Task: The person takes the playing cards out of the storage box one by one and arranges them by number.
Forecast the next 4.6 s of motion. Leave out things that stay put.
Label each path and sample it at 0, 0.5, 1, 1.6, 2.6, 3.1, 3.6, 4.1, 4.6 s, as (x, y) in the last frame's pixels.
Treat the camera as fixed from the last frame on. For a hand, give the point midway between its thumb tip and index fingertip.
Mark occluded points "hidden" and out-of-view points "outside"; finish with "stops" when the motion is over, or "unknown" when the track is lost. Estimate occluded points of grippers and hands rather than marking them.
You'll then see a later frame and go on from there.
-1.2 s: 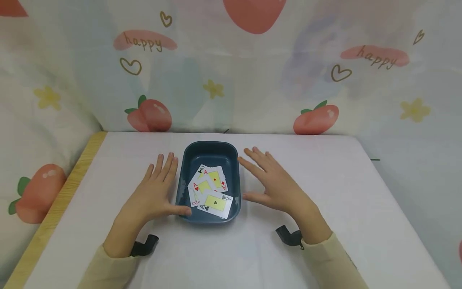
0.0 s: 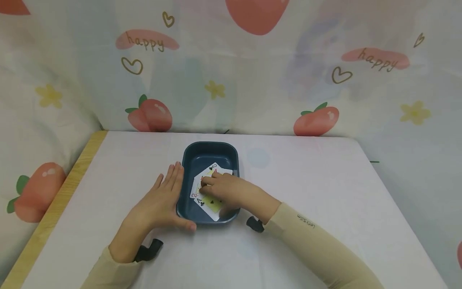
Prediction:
ace of clubs playing card: (212, 202) (213, 202) (216, 181) (242, 162) (255, 158) (253, 158) (254, 160) stops
right hand: (218, 203) (214, 205) (218, 182) (244, 163) (256, 157) (255, 157) (255, 160) stops

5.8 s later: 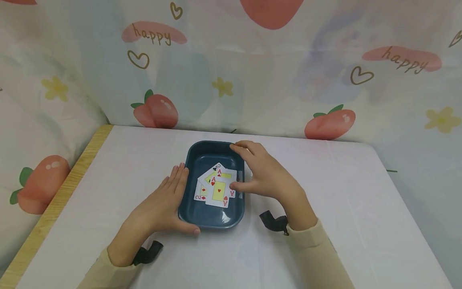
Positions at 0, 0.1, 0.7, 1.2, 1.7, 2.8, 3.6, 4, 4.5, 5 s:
ace of hearts playing card: (219, 191) (219, 191) (219, 191) (219, 191) (217, 191) (213, 193) (218, 188) (223, 183) (227, 179) (231, 176)
right hand: (239, 166) (236, 169) (224, 181) (222, 184) (221, 190) (215, 194) (220, 187) (225, 182) (230, 180) (233, 176)

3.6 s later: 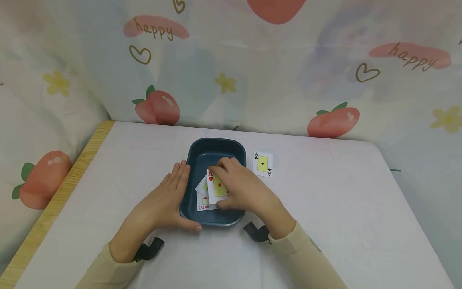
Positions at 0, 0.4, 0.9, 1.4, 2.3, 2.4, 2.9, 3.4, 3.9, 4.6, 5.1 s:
ace of hearts playing card: (219, 185) (225, 181) (229, 177) (233, 174) (248, 166) (249, 165) (256, 163) (261, 162) (262, 162) (265, 160) (268, 160)
right hand: (221, 185) (227, 180) (232, 177) (235, 174) (250, 166) (251, 166) (258, 163) (263, 161) (264, 161) (268, 160) (271, 159)

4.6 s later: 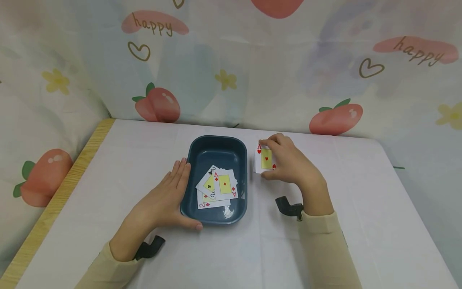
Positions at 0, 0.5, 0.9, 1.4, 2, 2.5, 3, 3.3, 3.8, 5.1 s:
ace of hearts playing card: (266, 158) (270, 157) (275, 157) (281, 157) (285, 159) (286, 161) (287, 162) (287, 163) (278, 148) (278, 148)
right hand: (269, 158) (272, 157) (276, 157) (282, 157) (286, 158) (289, 159) (289, 161) (289, 163) (275, 174) (263, 150)

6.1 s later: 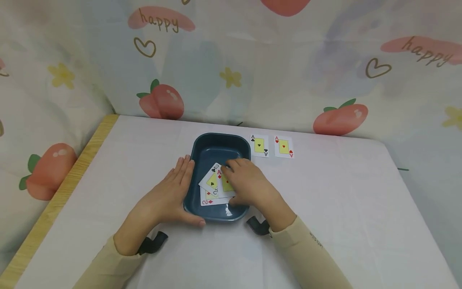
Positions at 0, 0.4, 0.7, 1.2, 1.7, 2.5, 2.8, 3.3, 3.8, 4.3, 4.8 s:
ace of diamonds playing card: (227, 182) (227, 183) (223, 187) (223, 186) (234, 170) (275, 162) (280, 157) (296, 151) (303, 147) (310, 147) (311, 149)
right hand: (233, 185) (233, 188) (231, 188) (231, 185) (243, 169) (281, 161) (287, 157) (303, 152) (309, 148) (315, 148) (316, 150)

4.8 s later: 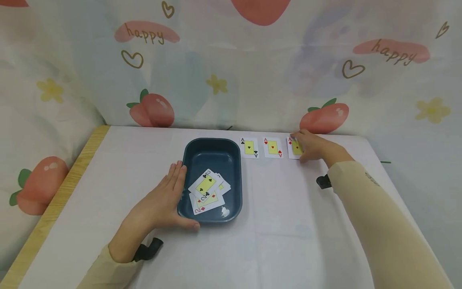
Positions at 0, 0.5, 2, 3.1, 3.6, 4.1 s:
two of clubs playing card: (206, 185) (206, 185) (204, 186) (210, 179) (249, 167) (256, 167)
right hand: (303, 148) (300, 148) (212, 186) (219, 177) (256, 166) (261, 167)

